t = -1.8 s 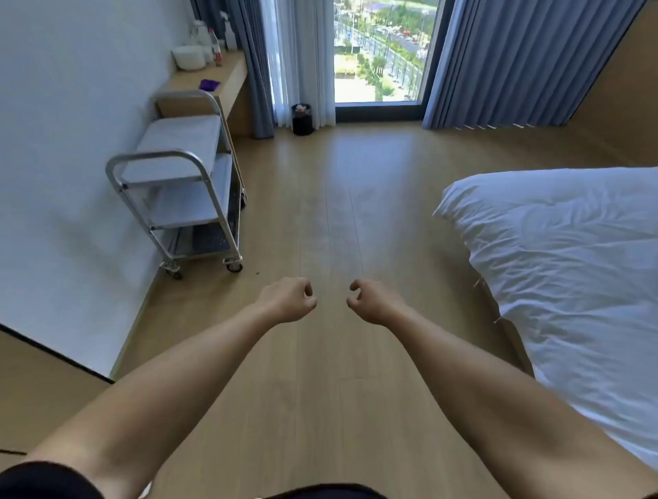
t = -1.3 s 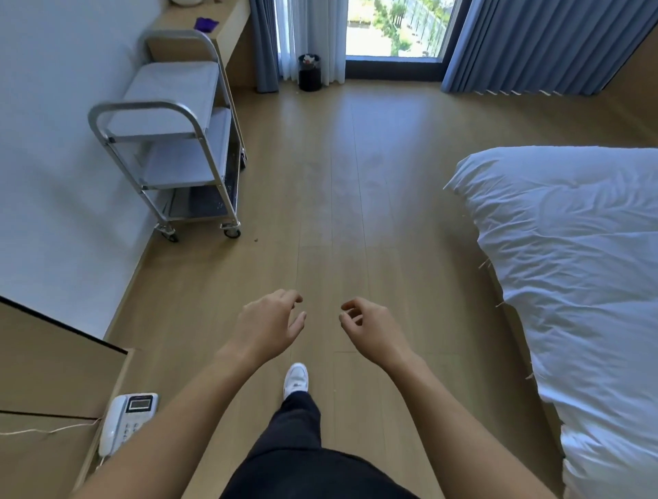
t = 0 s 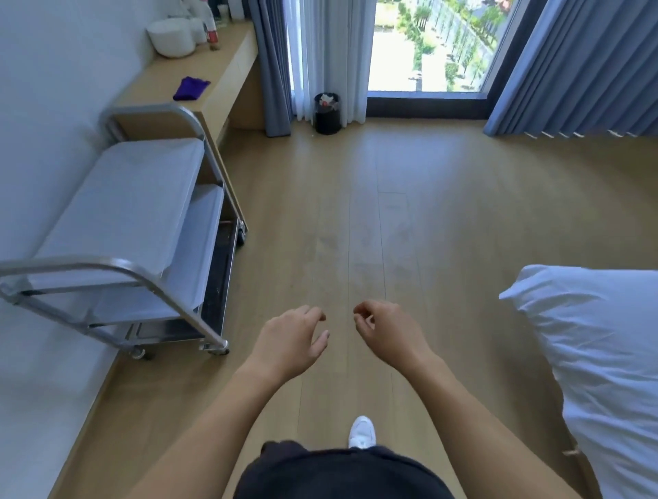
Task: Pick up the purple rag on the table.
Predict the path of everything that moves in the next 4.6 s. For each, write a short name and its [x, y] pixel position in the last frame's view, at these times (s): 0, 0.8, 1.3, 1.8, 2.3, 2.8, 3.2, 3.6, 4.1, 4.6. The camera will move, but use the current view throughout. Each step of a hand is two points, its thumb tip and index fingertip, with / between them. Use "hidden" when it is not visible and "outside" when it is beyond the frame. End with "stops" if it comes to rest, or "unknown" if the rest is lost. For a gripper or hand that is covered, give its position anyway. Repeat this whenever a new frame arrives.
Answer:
purple rag: [190, 88] [190, 88] [190, 88] [190, 88] [190, 88] [190, 88] [190, 88] [191, 87] [191, 88] [174, 78]
left hand: [328, 329]/[323, 315] [288, 153]/[285, 155] [274, 104]/[272, 108] [241, 73]/[238, 77] [183, 65]/[182, 69] [174, 82]/[169, 84] [181, 87]/[171, 91] [182, 91]/[176, 92] stops
right hand: [357, 316]/[356, 314] [303, 147]/[304, 155] [285, 97]/[286, 104] [249, 62]/[252, 69] [191, 54]/[190, 60] [178, 74]/[170, 76] [185, 88]/[176, 87] [187, 85]/[175, 84] [196, 93]/[183, 92] [176, 79]/[166, 79]

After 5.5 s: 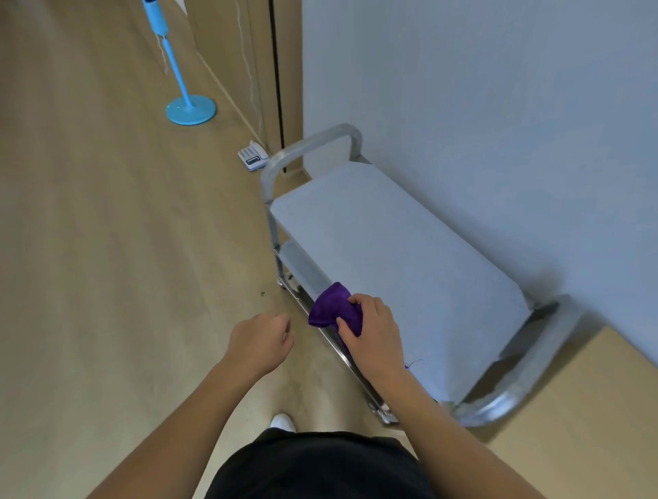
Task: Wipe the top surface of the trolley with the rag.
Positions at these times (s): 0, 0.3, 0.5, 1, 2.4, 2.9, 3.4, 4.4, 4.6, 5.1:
purple rag: [343, 312] [317, 282] [317, 251] [315, 219] [324, 201] [313, 213] [307, 220] [340, 202] [354, 180] [357, 182]
left hand: [289, 326]/[285, 331] [278, 293]/[274, 297] [287, 259]/[282, 265] [292, 214]/[287, 219] [273, 214]/[281, 210] [269, 222]/[288, 206] [271, 223]/[283, 214] [309, 211]/[314, 199] stops
right hand: [339, 319]/[349, 301] [316, 288]/[326, 272] [317, 258]/[327, 246] [316, 225]/[325, 218] [315, 200]/[318, 200] [301, 213]/[308, 211] [291, 226]/[300, 220] [328, 200]/[352, 203] [343, 179]/[370, 181] [347, 181]/[372, 184]

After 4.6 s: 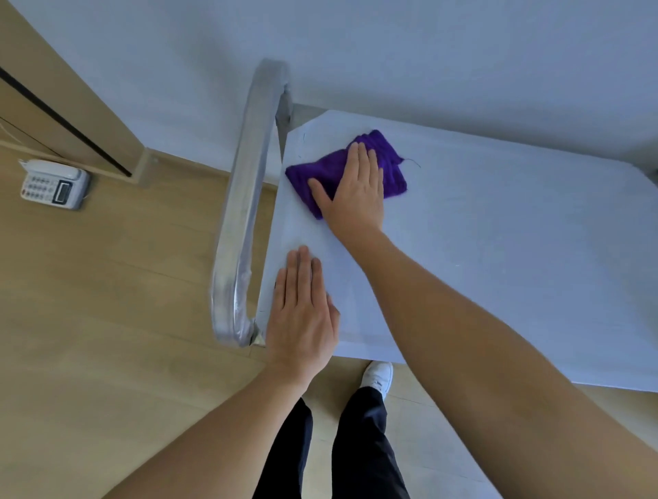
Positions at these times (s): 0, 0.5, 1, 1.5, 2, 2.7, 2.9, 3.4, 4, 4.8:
purple rag: [347, 173] [351, 171] [328, 179] [345, 194] [380, 292] [501, 319] [426, 308] [496, 314] [491, 320] [370, 299]
left hand: [321, 292]/[308, 260] [322, 291]/[308, 258] [320, 293]/[308, 260] [317, 294]/[310, 263] [315, 299]/[314, 272] [369, 309]/[372, 280] [368, 309]/[369, 282] [360, 315]/[369, 281] [360, 314]/[371, 281] [310, 311]/[318, 275]
right hand: [317, 179]/[359, 148] [323, 177]/[362, 150] [306, 194]/[322, 164] [323, 216]/[333, 184] [349, 309]/[365, 278] [467, 325]/[495, 303] [392, 322]/[417, 292] [459, 313]/[494, 296] [462, 319]/[490, 299] [339, 311]/[359, 284]

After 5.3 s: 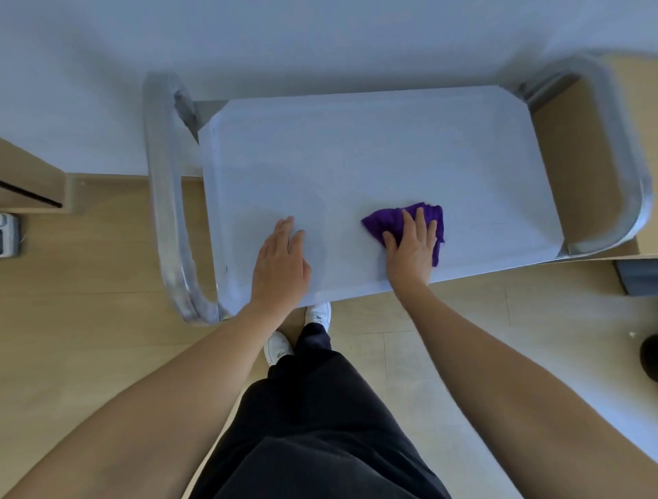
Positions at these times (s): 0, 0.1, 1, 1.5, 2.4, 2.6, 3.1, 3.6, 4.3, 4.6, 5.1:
purple rag: [406, 229] [383, 226] [349, 191] [343, 192] [413, 143] [347, 150] [379, 131] [358, 121] [303, 156] [344, 223] [335, 192]
left hand: [297, 259]/[297, 234] [299, 246]/[298, 225] [294, 244]/[296, 215] [301, 242]/[289, 210] stops
right hand: [391, 233]/[407, 214] [362, 235]/[377, 214] [336, 207]/[346, 186] [321, 206]/[333, 186] [390, 147]/[414, 131] [322, 161]/[338, 138] [354, 132]/[376, 112] [338, 128]/[359, 107] [292, 173]/[298, 147] [325, 236]/[336, 216] [319, 206]/[328, 189]

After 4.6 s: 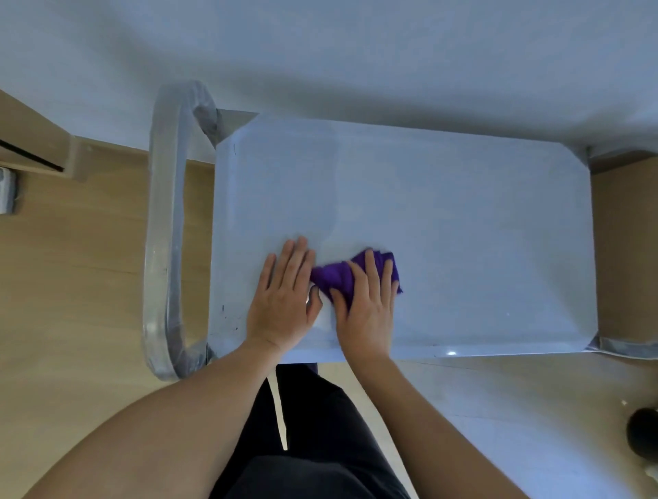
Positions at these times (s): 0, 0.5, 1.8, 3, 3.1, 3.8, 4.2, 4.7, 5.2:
purple rag: [357, 277] [354, 241] [445, 311] [515, 316] [492, 313] [556, 302] [494, 270] [468, 269] [476, 272]
left hand: [312, 284]/[304, 248] [310, 287]/[303, 252] [326, 292]/[323, 262] [436, 314]/[432, 283] [437, 314]/[431, 282] [408, 303]/[404, 278] [401, 302]/[404, 275] stops
right hand: [333, 288]/[350, 265] [333, 254]/[347, 234] [447, 322]/[463, 294] [484, 324]/[500, 300] [462, 327]/[474, 300] [518, 297]/[538, 280] [473, 278]/[483, 259] [437, 277]/[450, 256] [448, 274]/[461, 259]

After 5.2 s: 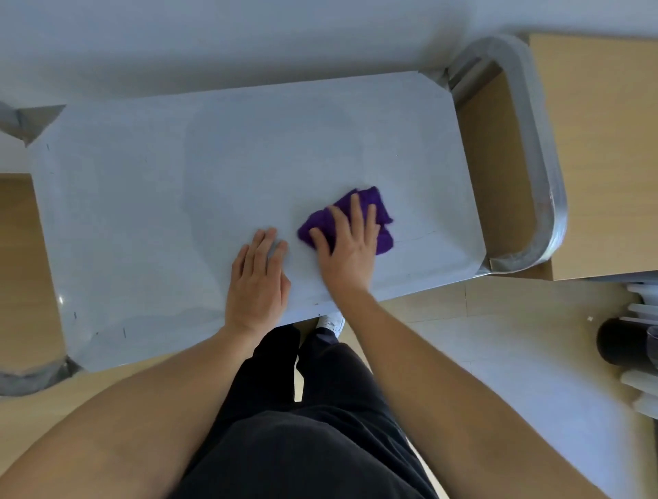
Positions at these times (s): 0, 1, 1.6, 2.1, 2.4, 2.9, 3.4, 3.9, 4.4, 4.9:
purple rag: [347, 222] [414, 205] [382, 188] [350, 172] [423, 137] [413, 118] [378, 105] [318, 114] [353, 116] [289, 177]
left hand: [274, 268]/[275, 242] [328, 261]/[337, 239] [332, 256]/[341, 235] [307, 240]/[313, 217] [270, 219]/[268, 196] [271, 220]/[270, 195] [272, 220]/[270, 195] [270, 218]/[271, 193] [261, 223]/[264, 200] [250, 254]/[243, 227]
right hand: [318, 230]/[334, 212] [399, 209]/[412, 189] [366, 203]/[373, 179] [327, 190]/[336, 161] [402, 133]/[428, 119] [392, 123]/[410, 104] [360, 117]/[373, 94] [303, 132]/[307, 103] [331, 122]/[346, 102] [269, 196]/[276, 167]

